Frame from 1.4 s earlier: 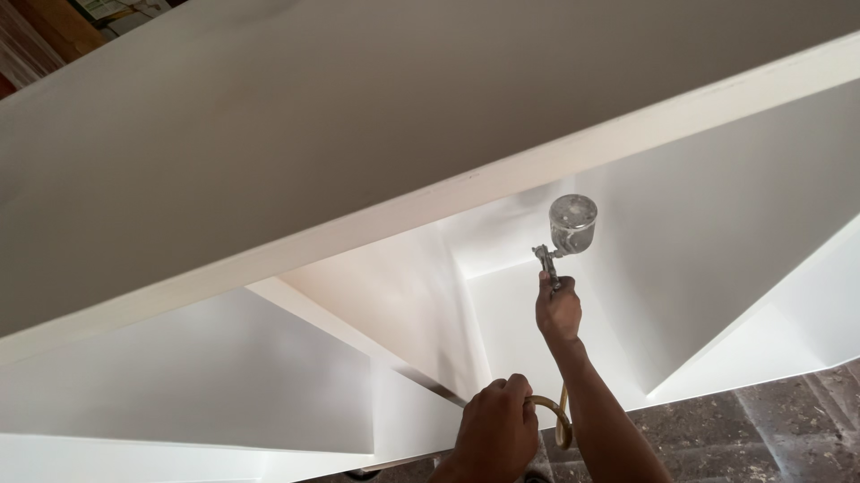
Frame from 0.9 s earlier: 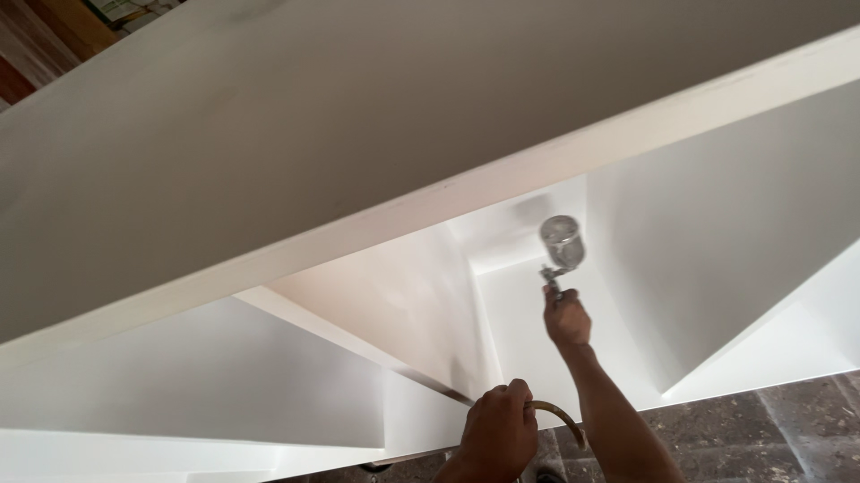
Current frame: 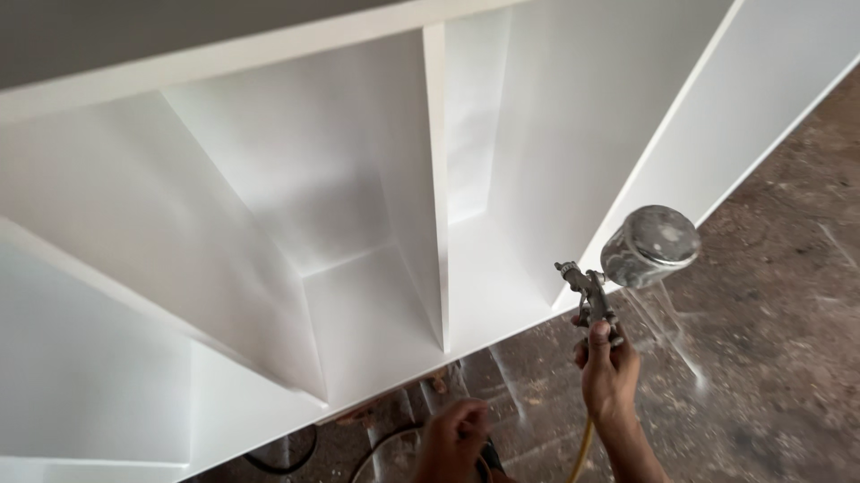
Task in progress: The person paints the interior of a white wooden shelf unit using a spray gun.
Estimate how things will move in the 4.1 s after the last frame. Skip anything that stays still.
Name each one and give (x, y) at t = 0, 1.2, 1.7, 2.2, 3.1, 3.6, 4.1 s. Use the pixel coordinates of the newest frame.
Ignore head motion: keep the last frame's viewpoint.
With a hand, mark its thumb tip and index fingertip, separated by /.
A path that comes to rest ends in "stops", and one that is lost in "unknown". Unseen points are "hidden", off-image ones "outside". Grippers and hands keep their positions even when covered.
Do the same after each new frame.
metal spray gun with paint cup: (613, 276) outside (855, 163) (657, 239) (830, 72) (700, 158) outside
yellow air hose: (582, 453) (711, 406) (746, 381) (711, 359) (745, 290) (743, 318) (780, 239)
left hand: (483, 419)/(484, 411) (592, 379)/(593, 371) (664, 314)/(656, 310) (656, 316)/(646, 313) (689, 274)/(679, 270) (684, 288)/(673, 284) (741, 262)/(733, 240)
right hand: (603, 325)/(578, 329) outside (831, 212)/(835, 225) (659, 266)/(677, 274) (802, 132)/(805, 142) (699, 197)/(716, 203) outside

